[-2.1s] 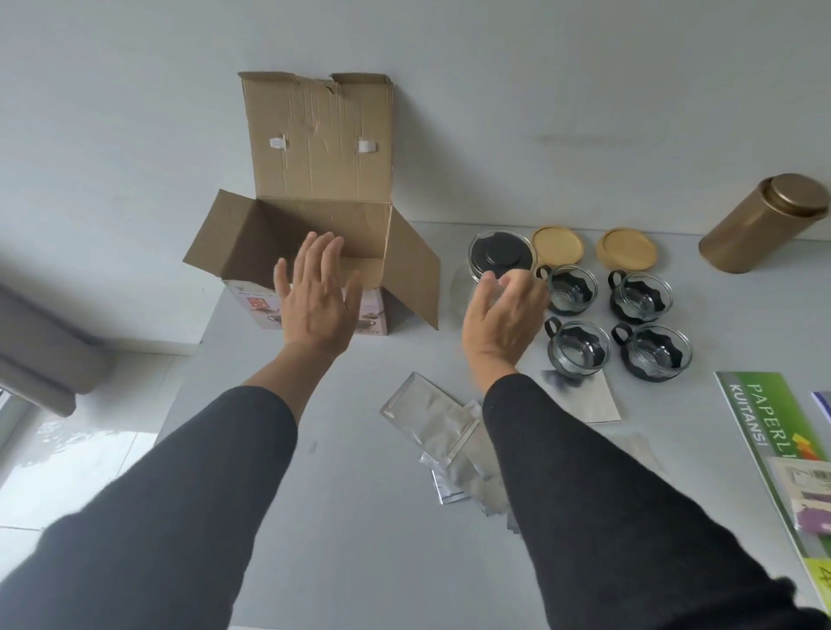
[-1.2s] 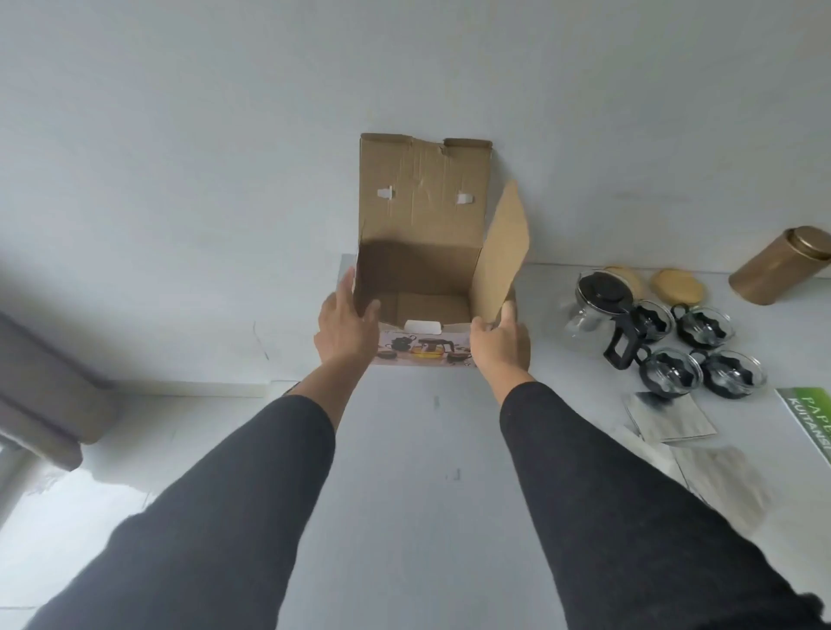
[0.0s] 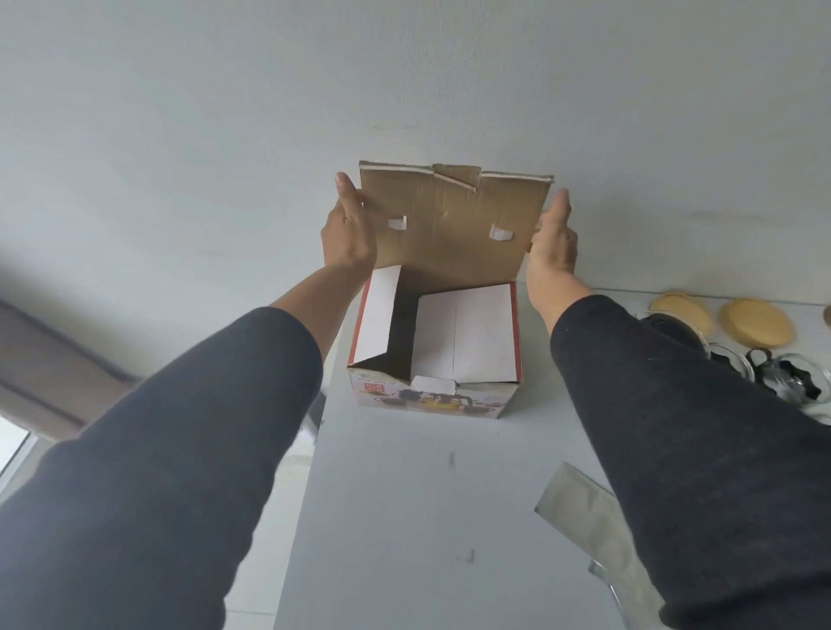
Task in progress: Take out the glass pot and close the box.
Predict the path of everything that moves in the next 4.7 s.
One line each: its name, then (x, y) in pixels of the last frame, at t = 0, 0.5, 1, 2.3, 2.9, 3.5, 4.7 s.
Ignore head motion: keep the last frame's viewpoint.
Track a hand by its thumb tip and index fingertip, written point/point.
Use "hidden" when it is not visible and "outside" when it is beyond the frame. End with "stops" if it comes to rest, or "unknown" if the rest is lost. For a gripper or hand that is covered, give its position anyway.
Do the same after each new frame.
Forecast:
red cardboard box: (439, 331) (434, 347) (436, 342) (442, 336) (442, 331) (447, 310) (439, 284)
left hand: (334, 176)/(364, 194) (329, 294)/(366, 295) (369, 360)/(377, 338) (379, 360)/(383, 340) (381, 360)/(382, 335) (387, 329)/(360, 286) (382, 272)/(355, 241)
right hand: (558, 193)/(525, 218) (563, 315)/(533, 316) (517, 373)/(516, 342) (457, 400)/(454, 378) (455, 369)/(464, 355) (459, 341)/(490, 298) (462, 282)/(499, 244)

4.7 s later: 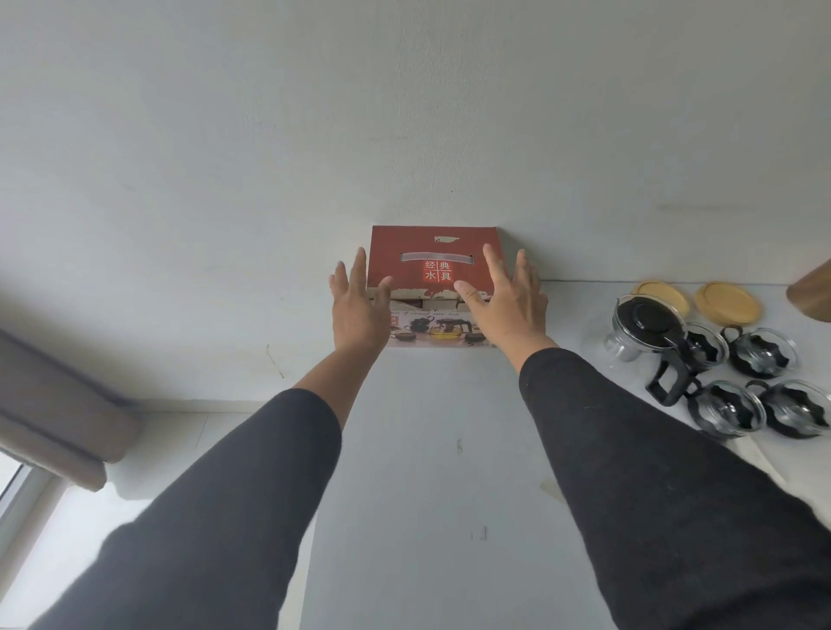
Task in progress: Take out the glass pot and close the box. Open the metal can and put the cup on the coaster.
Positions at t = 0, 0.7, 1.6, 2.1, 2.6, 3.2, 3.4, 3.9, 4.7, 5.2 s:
red cardboard box: (435, 284) (407, 283) stops
left hand: (386, 272)/(358, 246) (532, 264)/(509, 222) (825, 338)/(780, 290) (825, 323)/(787, 284) (786, 346)/(749, 309) (822, 326)/(788, 283) outside/(824, 261) outside outside outside
right hand: (460, 278)/(491, 241) (624, 262)/(643, 228) outside outside outside outside outside outside outside outside

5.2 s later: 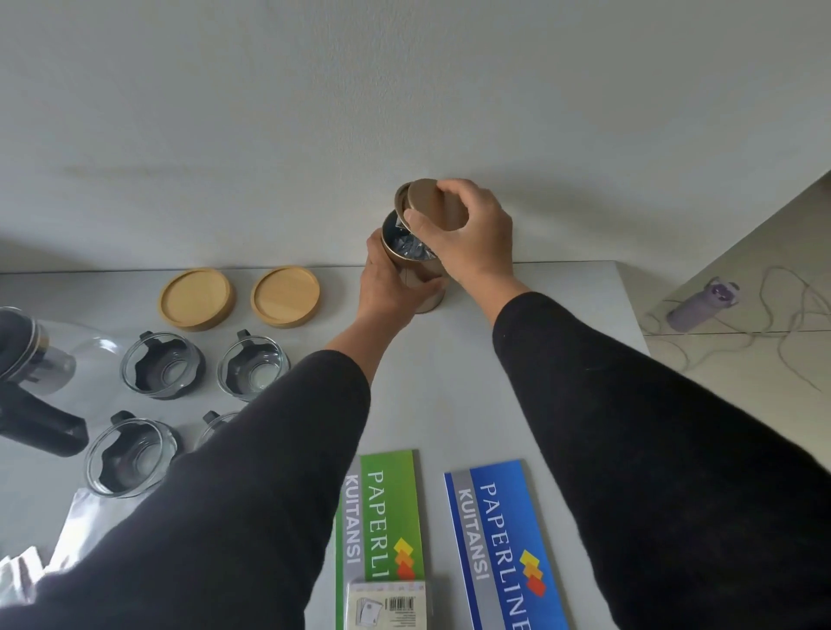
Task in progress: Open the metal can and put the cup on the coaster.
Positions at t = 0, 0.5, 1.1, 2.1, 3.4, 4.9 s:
round bronze can lid: (423, 205) (452, 318) (439, 363) (458, 354) stops
glass cup with black handle: (253, 368) (253, 368) (253, 368) (255, 356) (345, 447) (337, 464)
left hand: (445, 282)/(390, 232) (369, 353)/(352, 300) (370, 387)/(350, 334) (218, 495)/(143, 516) (184, 499)/(126, 509) (183, 498)/(119, 515)
right hand: (408, 211)/(435, 187) (424, 336)/(467, 300) (419, 389)/(448, 341) (217, 390)/(258, 320) (314, 478)/(358, 405) (301, 318)/(291, 309)

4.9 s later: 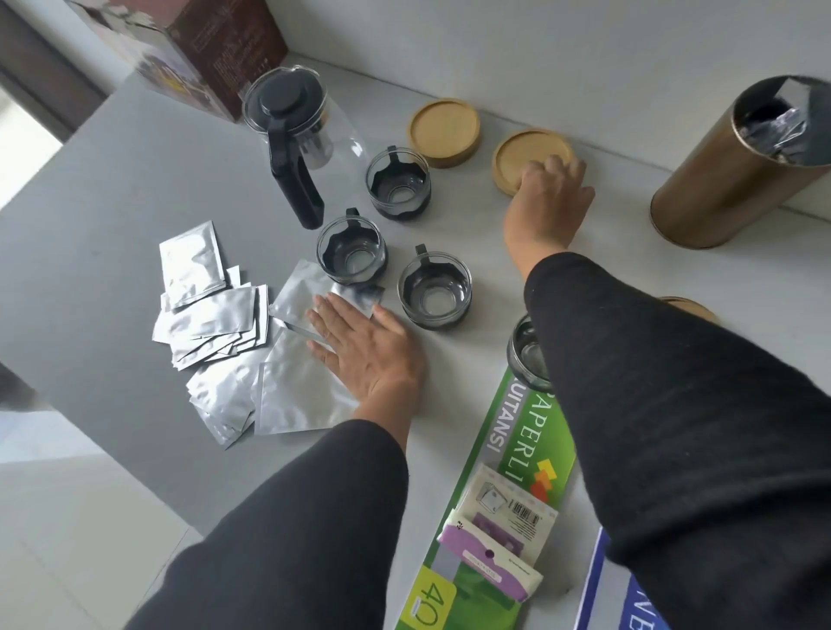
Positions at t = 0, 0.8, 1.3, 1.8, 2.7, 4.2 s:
glass cup with black handle: (527, 351) (527, 351) (527, 351) (543, 341) (534, 146) (534, 147)
glass cup with black handle: (435, 288) (435, 288) (435, 288) (435, 288) (435, 288) (493, 222)
round wooden coaster: (530, 160) (483, 236) (480, 242) stops
right hand: (542, 191)/(533, 178) (502, 259)/(487, 260) (505, 331)/(597, 272) (504, 357)/(588, 290) (508, 169)/(562, 104) (454, 249)/(511, 172)

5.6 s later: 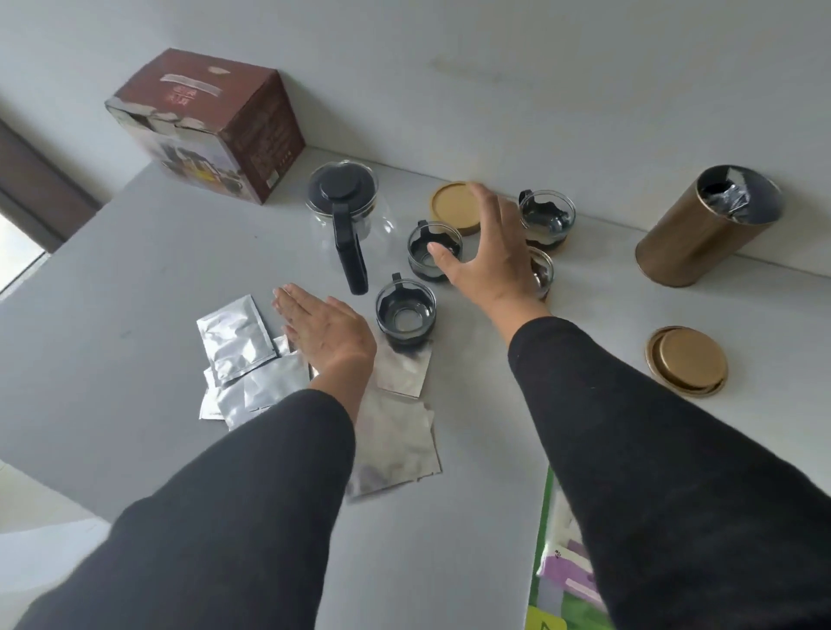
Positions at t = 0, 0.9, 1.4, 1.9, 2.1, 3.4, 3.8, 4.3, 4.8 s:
glass cup with black handle: (434, 249) (453, 229) (492, 358) (484, 369) stops
round wooden coaster: (456, 205) (456, 205) (456, 205) (456, 205) (456, 205) (443, 213) (432, 259) (426, 265) (426, 265)
left hand: (323, 301)/(281, 287) (339, 289)/(305, 272) (341, 290)/(308, 273) (329, 290)/(307, 273) (324, 278)/(298, 263) (322, 278)/(296, 259) (321, 278)/(295, 259) (321, 277)/(295, 260) (317, 294)/(299, 274)
right hand: (433, 243)/(470, 187) (419, 241)/(466, 190) (457, 370)/(506, 317) (457, 343)/(514, 296) (457, 275)/(504, 232) (423, 236)/(464, 192) (421, 285)/(443, 233) (429, 255)/(453, 213) (428, 368)/(512, 305)

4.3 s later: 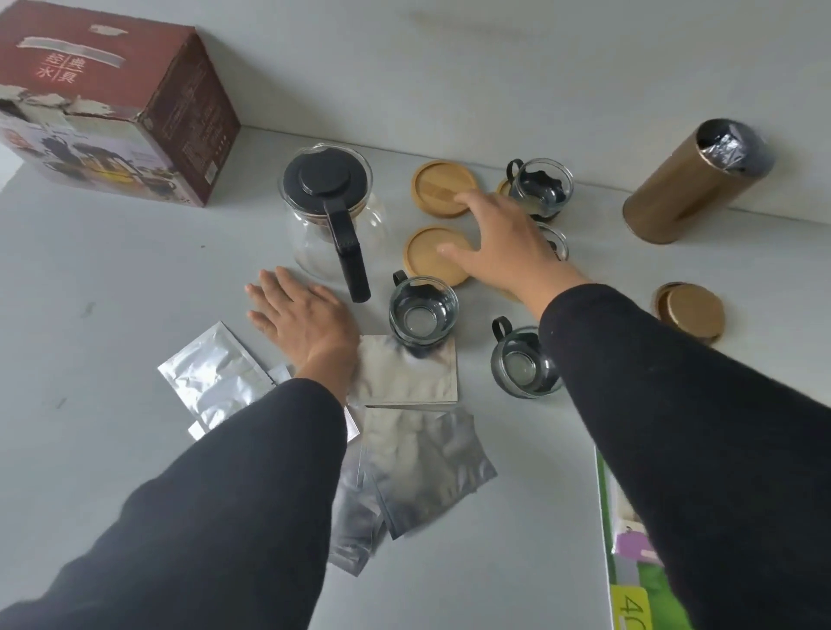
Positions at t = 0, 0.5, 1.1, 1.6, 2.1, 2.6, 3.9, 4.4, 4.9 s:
glass cup with black handle: (525, 361) (525, 361) (529, 346) (478, 185) (450, 165) (450, 168) (455, 172) stops
glass cup with black handle: (423, 312) (423, 312) (423, 312) (423, 312) (423, 312) (423, 312) (446, 247) (440, 236) (442, 237)
left hand: (307, 287)/(268, 270) (309, 309)/(278, 287) (309, 307)/(274, 288) (308, 306)/(270, 289) (309, 300)/(270, 287) stops
right hand: (441, 247)/(457, 196) (476, 376)/(551, 292) (493, 368)/(556, 295) (443, 213)/(496, 133) (426, 187)/(463, 116) (423, 185)/(462, 110) (411, 271)/(459, 190) (405, 260)/(445, 182) (416, 239)/(456, 179)

